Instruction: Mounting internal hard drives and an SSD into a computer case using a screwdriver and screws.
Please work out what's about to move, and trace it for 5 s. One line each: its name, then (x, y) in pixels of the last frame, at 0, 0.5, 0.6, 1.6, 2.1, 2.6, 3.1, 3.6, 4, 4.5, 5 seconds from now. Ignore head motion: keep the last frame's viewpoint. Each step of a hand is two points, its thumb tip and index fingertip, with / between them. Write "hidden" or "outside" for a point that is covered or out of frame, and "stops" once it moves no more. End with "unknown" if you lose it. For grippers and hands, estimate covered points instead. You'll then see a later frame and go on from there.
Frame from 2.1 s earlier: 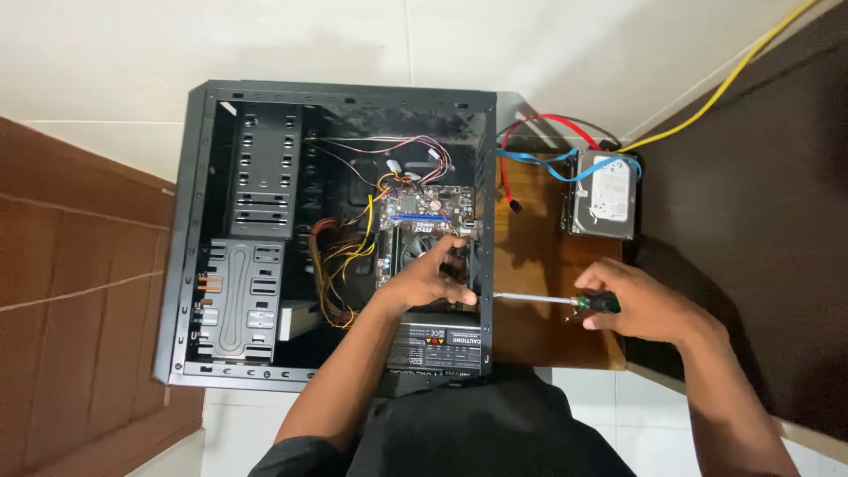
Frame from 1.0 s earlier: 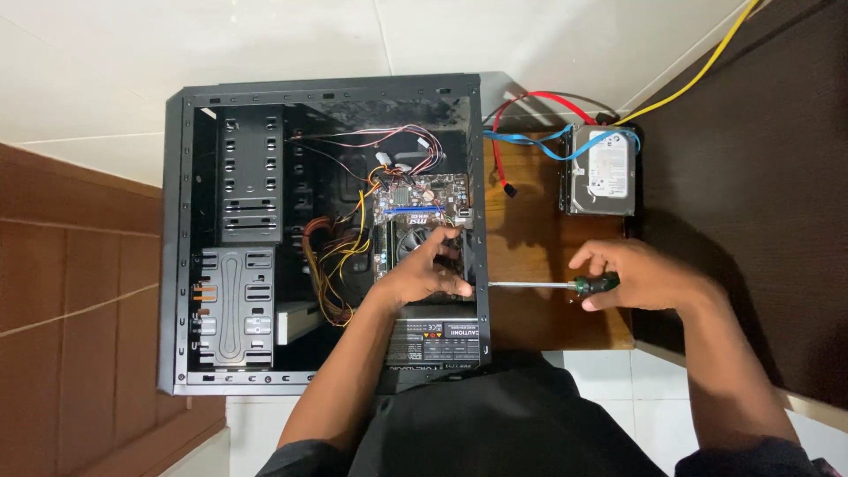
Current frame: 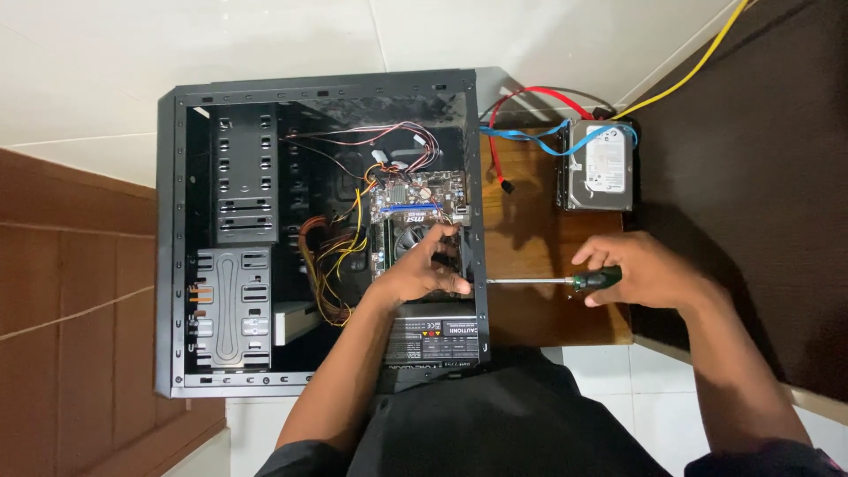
green-handled screwdriver: (575, 281) (575, 280) (574, 281) (575, 278) (575, 285) (575, 277) (577, 284) (574, 280) (603, 242) (621, 283) (618, 288)
left hand: (461, 292)/(461, 232) (465, 291)/(459, 229) (464, 291)/(460, 227) (465, 292)/(462, 228) (471, 292)/(460, 231) (473, 291)/(460, 232) (475, 291)/(463, 234) (469, 270)/(465, 233) (469, 279)/(463, 229) (477, 281)/(464, 232) (469, 289)/(457, 230)
right hand: (595, 306)/(577, 267) (589, 270)/(593, 288) (585, 273)/(578, 285) (594, 292)/(581, 264) (582, 268)/(578, 276) (578, 282)/(575, 266) (574, 286)/(568, 276) (574, 264)/(567, 275) (610, 232)/(597, 243) (638, 273)/(618, 270) (595, 305)/(599, 293)

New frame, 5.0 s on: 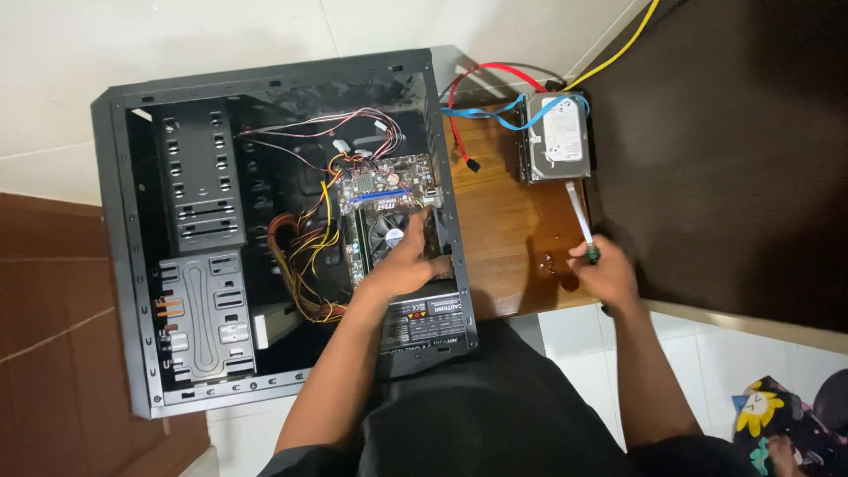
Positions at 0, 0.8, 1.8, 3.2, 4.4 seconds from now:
green-handled screwdriver: (591, 249) (574, 251) (540, 292) (526, 306) (534, 328)
small metal screw: hidden hidden (498, 318) (432, 281) (449, 288)
left hand: (453, 265)/(434, 209) (457, 257)/(432, 204) (488, 328)/(507, 311) (424, 289)/(422, 270) (443, 296)/(445, 287)
right hand: (572, 268)/(574, 257) (565, 270)/(565, 265) (506, 321)/(519, 309) (522, 319)/(508, 288) (530, 358)/(530, 327)

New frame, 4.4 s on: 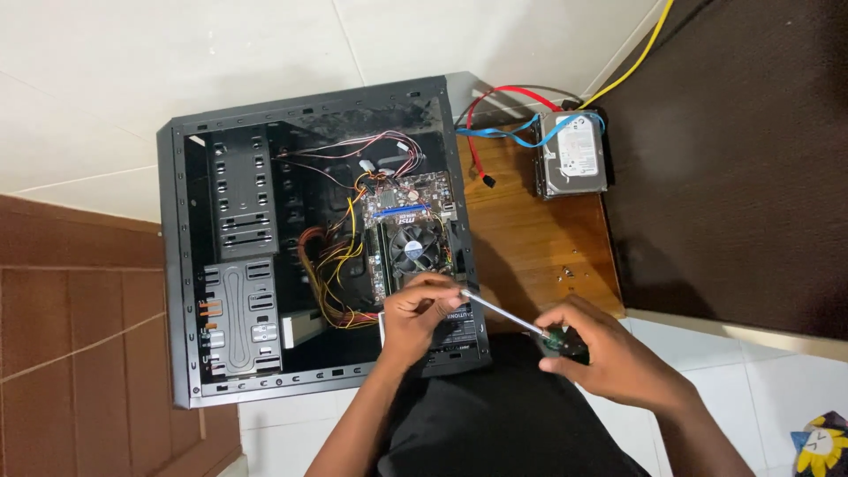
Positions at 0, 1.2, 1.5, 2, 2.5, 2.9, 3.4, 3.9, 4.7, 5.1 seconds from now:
green-handled screwdriver: (547, 335) (575, 333) (572, 330) (534, 329) (598, 261) (578, 251) (571, 238) (544, 224) stops
small metal screw: (462, 293) (477, 304) (476, 304) (472, 292) (524, 231) (503, 232) (497, 229) (475, 221) stops
left hand: (458, 301)/(459, 291) (469, 307)/(475, 302) (472, 309)/(474, 297) (472, 313)/(462, 271) (501, 276)/(434, 233) (497, 276)/(455, 230) (498, 272)/(446, 219) (491, 265)/(478, 227) (505, 270)/(464, 228) (509, 266)/(454, 225)
right hand: (543, 365)/(543, 334) (582, 350)/(568, 320) (580, 349)/(582, 331) (542, 342)/(521, 327) (612, 271)/(589, 253) (588, 258)/(562, 247) (572, 237)/(559, 240) (545, 226)/(530, 225) (540, 227)/(532, 225) (550, 239)/(544, 221)

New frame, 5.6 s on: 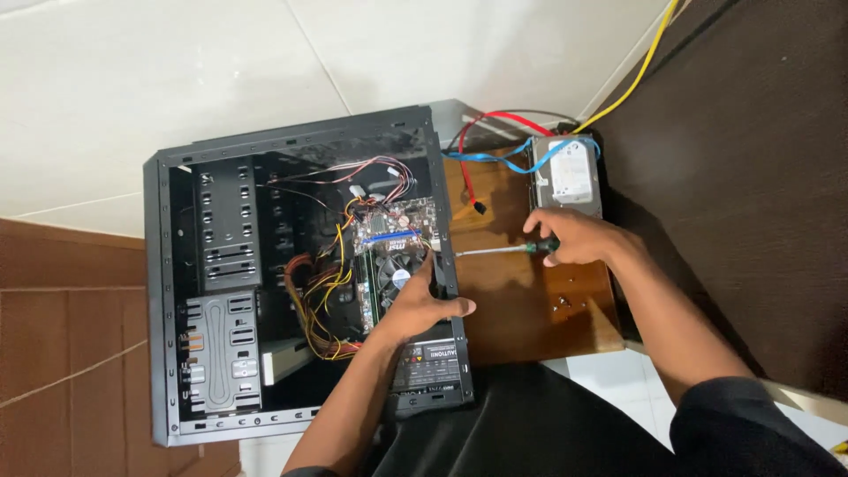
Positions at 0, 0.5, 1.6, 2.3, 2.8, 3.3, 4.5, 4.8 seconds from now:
left hand: (483, 307)/(437, 249) (477, 306)/(432, 248) (458, 303)/(438, 254) (465, 307)/(427, 251) (462, 304)/(427, 250) (464, 305)/(428, 249) (462, 309)/(440, 259) (465, 309)/(454, 274)
right hand: (548, 262)/(531, 231) (538, 240)/(528, 239) (548, 254)/(527, 221) (548, 255)/(535, 230) (566, 236)/(565, 221) (577, 233)/(574, 206) (548, 261)/(551, 233) (548, 244)/(547, 238)

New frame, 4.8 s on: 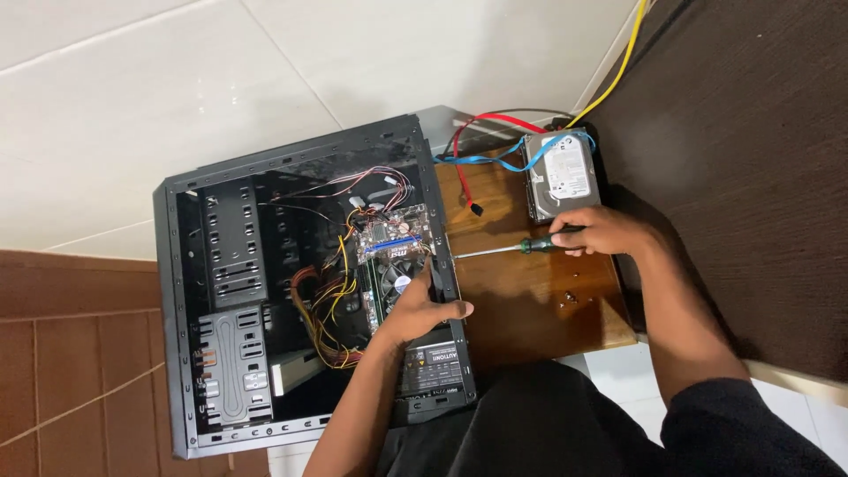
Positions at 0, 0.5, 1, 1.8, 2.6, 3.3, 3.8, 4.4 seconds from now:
left hand: (470, 312)/(459, 277) (468, 310)/(454, 276) (468, 311)/(431, 255) stops
right hand: (554, 241)/(554, 235) (550, 245)/(549, 229) (539, 266)/(537, 238) (542, 262)/(532, 230) (537, 257)/(529, 229) (536, 231)/(538, 227) (543, 254)/(533, 222) (538, 229)/(539, 235)

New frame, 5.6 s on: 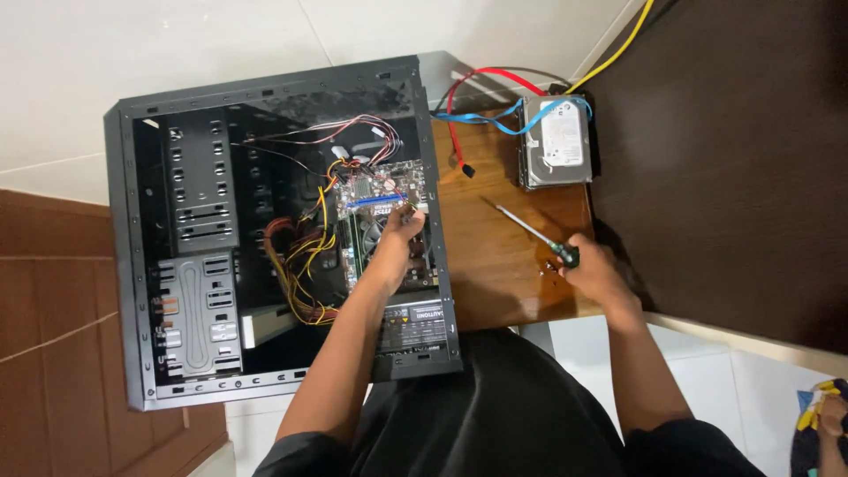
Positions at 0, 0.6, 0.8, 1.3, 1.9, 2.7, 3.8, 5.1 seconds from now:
green-handled screwdriver: (556, 248) (555, 257) (545, 280) (486, 286) (502, 300) (511, 306) (499, 343) (530, 242)
small metal screw: hidden hidden (518, 306) (458, 315) (403, 285) (409, 294) (438, 303) (461, 244)
left hand: (423, 209)/(415, 205) (403, 216)/(394, 186) (464, 309)/(481, 283) (441, 323)/(452, 313) (389, 291)/(378, 259) (397, 297)/(377, 261) (440, 317)/(423, 263) (472, 284)/(425, 256)
right hand: (558, 273)/(565, 251) (551, 276)/(568, 266) (524, 306)/(537, 296) (463, 325)/(469, 309) (511, 318)/(511, 294) (523, 324)/(526, 292) (513, 343)/(495, 351) (540, 242)/(530, 241)

